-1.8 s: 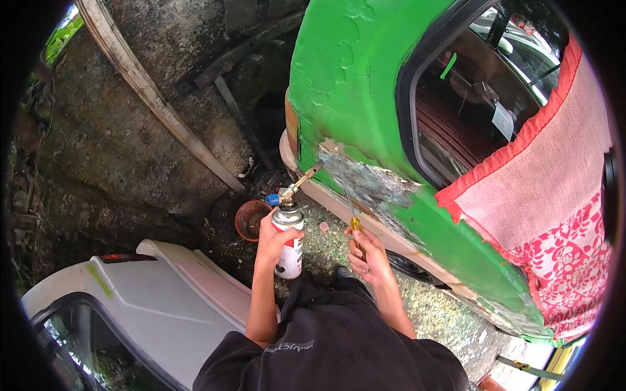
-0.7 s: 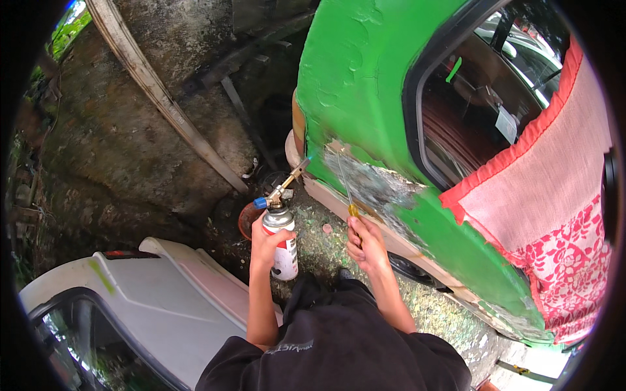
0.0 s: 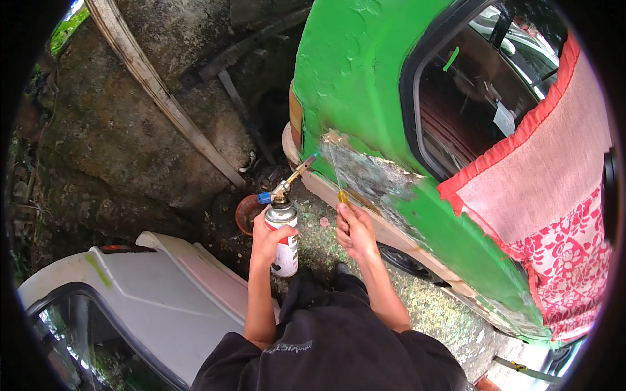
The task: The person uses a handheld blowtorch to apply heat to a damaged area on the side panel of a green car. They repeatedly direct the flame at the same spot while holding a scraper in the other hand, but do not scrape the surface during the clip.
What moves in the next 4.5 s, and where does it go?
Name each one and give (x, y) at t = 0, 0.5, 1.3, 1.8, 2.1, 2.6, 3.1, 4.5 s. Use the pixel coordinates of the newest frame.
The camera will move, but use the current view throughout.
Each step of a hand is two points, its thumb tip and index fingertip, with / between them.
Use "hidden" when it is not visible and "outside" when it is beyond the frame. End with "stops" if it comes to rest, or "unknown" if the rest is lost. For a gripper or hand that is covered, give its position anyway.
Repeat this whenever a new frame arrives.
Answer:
yellow-handled screwdriver (scraper): (342, 195) (347, 200) (347, 202) (347, 200) (346, 199) (336, 189) (336, 189) (354, 207)

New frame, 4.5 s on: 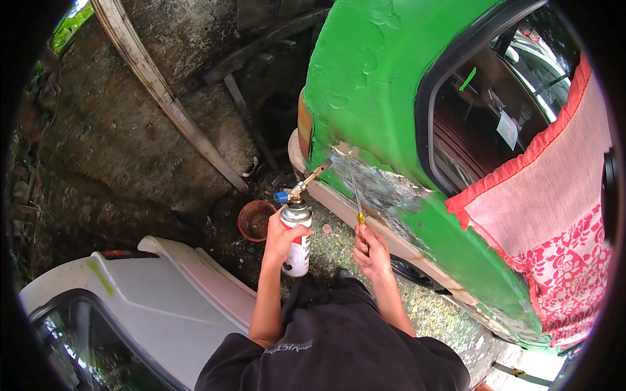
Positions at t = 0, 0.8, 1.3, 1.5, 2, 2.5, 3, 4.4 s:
yellow-handled screwdriver (scraper): (361, 217) (351, 206) (360, 213) (360, 213) (362, 217) (350, 203) (345, 195) (373, 227)
right hand: (361, 223)/(356, 230) (356, 214)/(351, 222) (362, 220)/(357, 228) (363, 223)/(359, 230) (362, 223)/(359, 231) (354, 213)/(351, 222) (350, 206)/(345, 215) (380, 233)/(367, 239)

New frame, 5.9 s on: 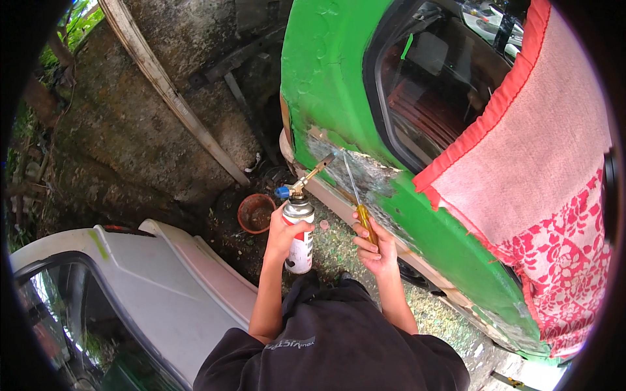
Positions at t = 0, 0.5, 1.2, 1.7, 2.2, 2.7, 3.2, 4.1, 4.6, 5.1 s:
blowtorch with white and red gas canister: (298, 214) (299, 213) (293, 212) (298, 213) (282, 222) (289, 224) (291, 227) (290, 224) (291, 222) (298, 225)
yellow-handled screwdriver (scraper): (361, 209) (362, 207) (360, 206) (365, 212) (350, 205) (354, 202) (361, 203) (346, 203) (359, 211) (363, 209)
left hand: (310, 226)/(306, 210) (311, 225)/(307, 209) (306, 224)/(302, 208) (310, 225)/(307, 209) (293, 231)/(289, 216) (300, 235)/(295, 220) (305, 238)/(298, 224) (302, 236)/(298, 220) (305, 234)/(300, 218) (311, 236)/(306, 222)
right hand: (373, 217)/(356, 214) (369, 220)/(358, 213) (368, 223)/(355, 210) (372, 227)/(358, 214) (356, 219)/(343, 206) (360, 218)/(347, 206) (372, 216)/(360, 212) (350, 212)/(344, 220) (359, 217)/(352, 225) (366, 217)/(358, 222)

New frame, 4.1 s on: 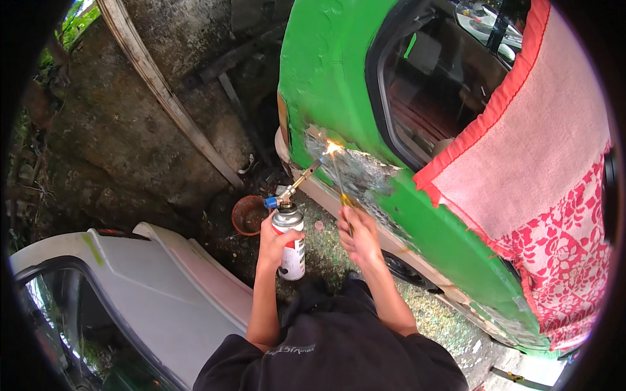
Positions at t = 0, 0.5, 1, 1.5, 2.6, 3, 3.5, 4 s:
blowtorch with white and red gas canister: (288, 222) (289, 220) (296, 223) (303, 217) (286, 229) (291, 225) stops
yellow-handled screwdriver (scraper): (344, 198) (357, 206) (361, 204) (358, 195) (371, 204) (364, 199) (365, 201) (354, 194)
left hand: (301, 233)/(295, 217) (303, 231)/(297, 216) (309, 234)/(303, 220) (315, 228)/(309, 214) (300, 237)/(294, 225) (305, 235)/(299, 221) stops
right hand: (348, 208)/(342, 216) (357, 213)/(351, 221) (364, 212)/(356, 218) (361, 205)/(354, 208) (372, 212)/(366, 216) (366, 207)/(360, 214) (363, 205)/(358, 212) (359, 201)/(353, 210)

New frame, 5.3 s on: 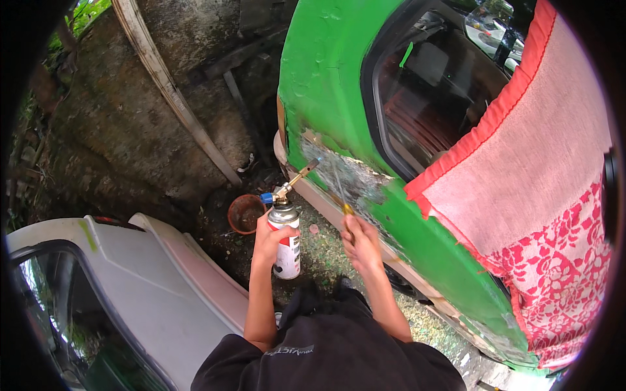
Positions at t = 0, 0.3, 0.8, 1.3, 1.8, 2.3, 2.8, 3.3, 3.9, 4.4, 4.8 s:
blowtorch with white and red gas canister: (284, 219) (282, 220) (280, 220) (280, 220) (278, 225) (281, 221) (255, 229) (274, 230) (273, 226) (276, 221) (274, 210)
yellow-handled screwdriver (scraper): (347, 208) (348, 210) (347, 216) (332, 202) (344, 213) (337, 205) (342, 205) (338, 206) (336, 203) (332, 198) (326, 196)
left hand: (294, 231)/(292, 218) (293, 232)/(290, 218) (292, 232)/(289, 217) (288, 232)/(288, 218) (290, 234)/(289, 222) (293, 233)/(290, 219) (270, 237)/(264, 224) (286, 240)/(282, 226) (286, 237)/(281, 223) (289, 231)/(284, 218) (283, 222)/(281, 208)
right hand: (348, 215)/(342, 224) (348, 214)/(341, 224) (346, 220)/(340, 229) (336, 211)/(329, 219) (342, 217)/(337, 226) (337, 214)/(333, 222) (340, 210)/(335, 218) (337, 212)/(333, 219) (337, 210)/(332, 218) (332, 205)/(327, 213) (329, 205)/(323, 213)

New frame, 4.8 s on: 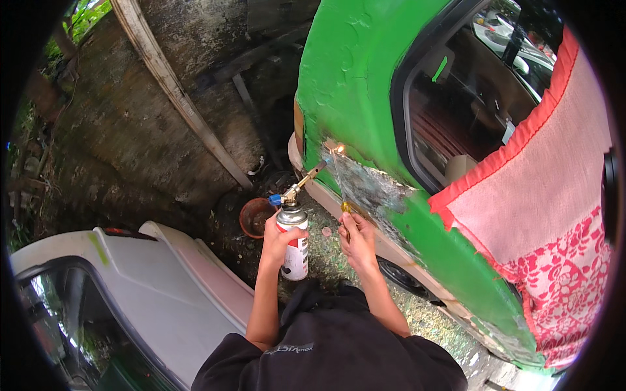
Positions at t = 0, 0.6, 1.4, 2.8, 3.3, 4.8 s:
blowtorch with white and red gas canister: (292, 221) (274, 224) (276, 233) (283, 220) stops
left hand: (303, 233)/(299, 219) (283, 235)/(282, 223) (288, 243)/(286, 231) (294, 230)/(292, 217) (292, 232)/(288, 220) (293, 230)/(291, 216)
right hand: (348, 215)/(342, 223) (346, 215)/(340, 224) (349, 219)/(343, 228) (348, 216)/(344, 223) (354, 215)/(359, 213) (345, 203)/(338, 214)

